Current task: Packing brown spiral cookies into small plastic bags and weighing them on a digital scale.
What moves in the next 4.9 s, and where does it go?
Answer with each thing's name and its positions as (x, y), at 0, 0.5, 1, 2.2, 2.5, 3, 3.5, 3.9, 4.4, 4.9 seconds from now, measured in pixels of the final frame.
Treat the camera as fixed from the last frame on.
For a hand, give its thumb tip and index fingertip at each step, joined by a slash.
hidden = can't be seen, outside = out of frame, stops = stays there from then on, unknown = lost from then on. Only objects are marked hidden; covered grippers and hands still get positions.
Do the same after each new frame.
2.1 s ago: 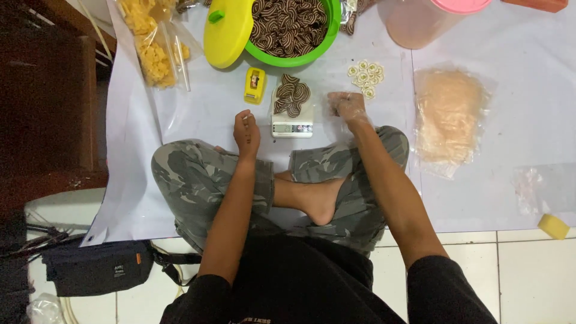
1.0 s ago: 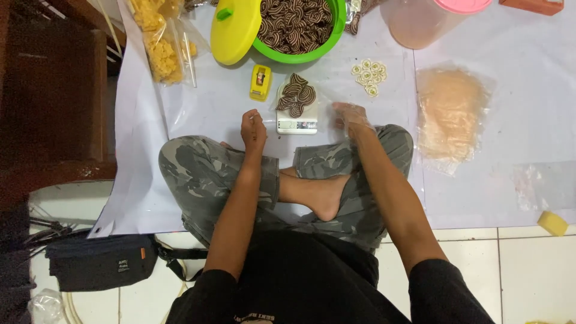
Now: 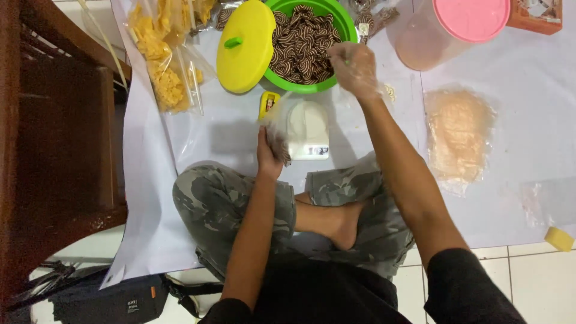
small clear plastic bag of brown spiral cookies: (278, 142) (279, 142) (276, 143) (303, 126) (309, 127) (309, 127) (310, 137) (345, 207) (344, 204) (385, 206)
left hand: (261, 129)/(273, 124) (258, 133)/(270, 127) (255, 135)/(265, 133) (295, 135)/(283, 118) (269, 142)/(265, 135) (262, 140)/(260, 136) (272, 152)/(268, 149) (320, 219)/(324, 199) (341, 224)/(343, 225) (336, 234)/(323, 179)
right hand: (336, 58)/(330, 54) (310, 62)/(309, 63) (315, 61)/(314, 66) (335, 114)/(331, 110) (360, 119)/(361, 112) (353, 124)/(352, 117) (334, 127)/(327, 123) (391, 211)/(371, 207) (444, 260)/(448, 206) (461, 218)/(455, 217)

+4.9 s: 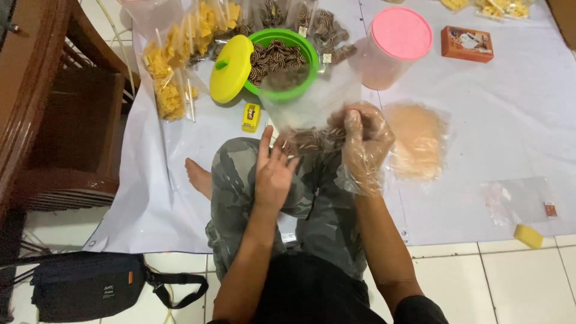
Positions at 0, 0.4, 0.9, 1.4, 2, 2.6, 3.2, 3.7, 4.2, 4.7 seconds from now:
small clear plastic bag of brown spiral cookies: (311, 133) (310, 121) (298, 109) (290, 101) (295, 104) (282, 91) (283, 92) (289, 89) (284, 82) (283, 91)
left hand: (275, 158)/(270, 126) (277, 107)/(288, 109) (256, 92)/(279, 96) (259, 78)/(270, 79) (256, 72)/(271, 74) (252, 63)/(259, 60) (252, 75)/(260, 77) (257, 61)/(266, 56) (257, 65)/(259, 50) (249, 52)/(263, 51)
right hand: (348, 112)/(345, 113) (346, 97)/(342, 100) (334, 81)/(321, 80) (320, 69)/(309, 73) (323, 67)/(315, 68) (314, 69)/(310, 61) (321, 78)/(316, 74) (325, 72)/(322, 64) (323, 70)/(319, 63) (318, 71)/(315, 68)

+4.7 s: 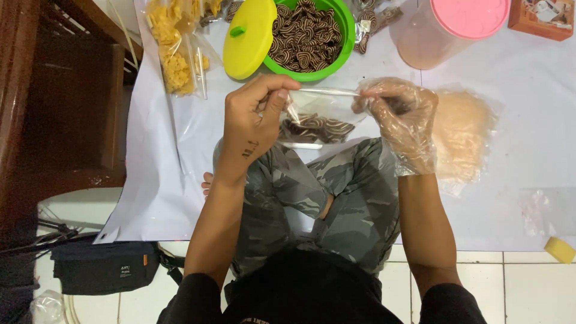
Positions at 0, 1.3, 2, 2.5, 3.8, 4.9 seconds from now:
small clear plastic bag of brown spiral cookies: (320, 121) (330, 107) (351, 134) (349, 161) (361, 244) (295, 132)
left hand: (283, 84)/(300, 82) (301, 96)/(300, 72) (319, 126)/(321, 99) (328, 138)/(328, 136) (351, 211)/(358, 204) (285, 122)/(273, 99)
right hand: (367, 98)/(364, 94) (374, 96)/(389, 73) (403, 126)/(412, 108) (392, 146)/(394, 142) (367, 233)/(382, 237) (307, 128)/(303, 125)

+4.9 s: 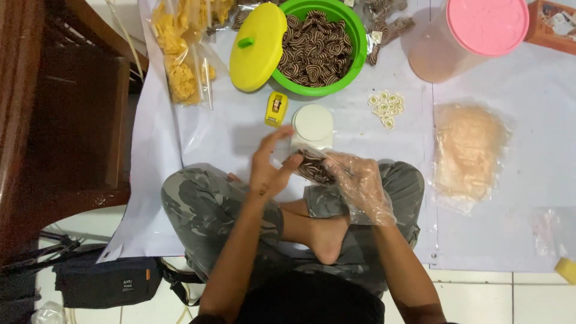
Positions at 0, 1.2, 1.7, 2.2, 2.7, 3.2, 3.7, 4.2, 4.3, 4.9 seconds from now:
small clear plastic bag of brown spiral cookies: (315, 167) (337, 173) (348, 196) (335, 206) (343, 193) (357, 191) (364, 189) (370, 192) stops
left hand: (304, 154)/(291, 128) (200, 209)/(205, 200) (310, 190)/(299, 158) (325, 188)/(325, 184) (322, 165)/(329, 167) (349, 162)/(354, 166) (351, 157)/(360, 161) (359, 163)/(368, 161) (364, 164)/(372, 164) (372, 167)/(376, 173)
right hand: (328, 163)/(323, 159) (358, 171)/(354, 166) (366, 192)/(359, 192) (352, 206)/(342, 200) (391, 206)/(391, 197) (371, 188)/(368, 178) (373, 189)/(379, 189) (377, 185)/(393, 191) (377, 185)/(390, 191) (379, 189)/(368, 173)

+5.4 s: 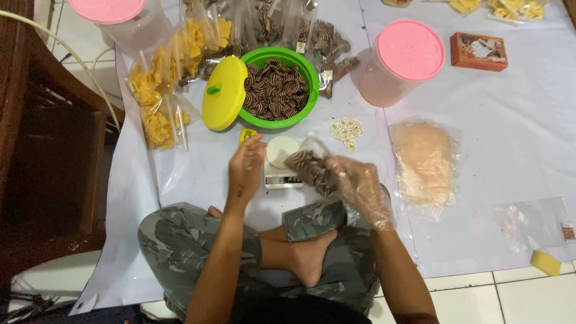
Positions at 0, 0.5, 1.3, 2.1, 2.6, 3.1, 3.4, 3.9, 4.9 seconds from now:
small clear plastic bag of brown spiral cookies: (312, 168) (316, 162) (309, 165) (306, 169) (306, 172) (301, 167) (303, 173) (308, 183) (308, 188)
left hand: (261, 150)/(262, 135) (235, 152)/(232, 154) (242, 148)/(244, 152) (241, 150)/(243, 155) (241, 156)/(243, 160) (256, 163)/(260, 163) (290, 164)/(293, 159) (303, 167)/(303, 150) (305, 175)/(296, 157)
right hand: (330, 162)/(326, 163) (332, 153)/(332, 172) (322, 157)/(326, 175) (320, 161)/(325, 182) (321, 164)/(326, 183) (313, 160)/(320, 178) (311, 162)/(313, 173) (309, 168)/(318, 186) (312, 171)/(331, 194)

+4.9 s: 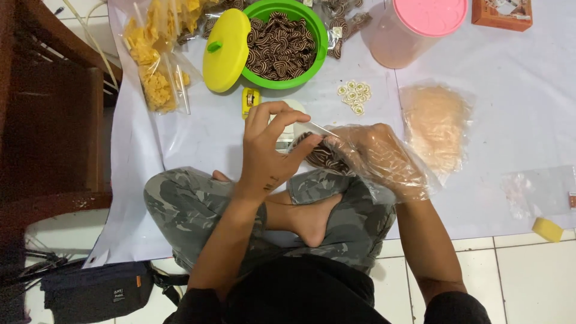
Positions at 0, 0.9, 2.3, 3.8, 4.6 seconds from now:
small clear plastic bag of brown spiral cookies: (323, 151) (321, 155) (321, 150) (296, 132) outside
left hand: (321, 137)/(311, 116) (321, 116)/(327, 118) (319, 121)/(322, 122) (275, 126)/(272, 130) outside
right hand: (329, 133)/(347, 159) (329, 143)/(338, 160) (326, 140)/(330, 141) (334, 131)/(338, 101) (349, 150)/(348, 140)

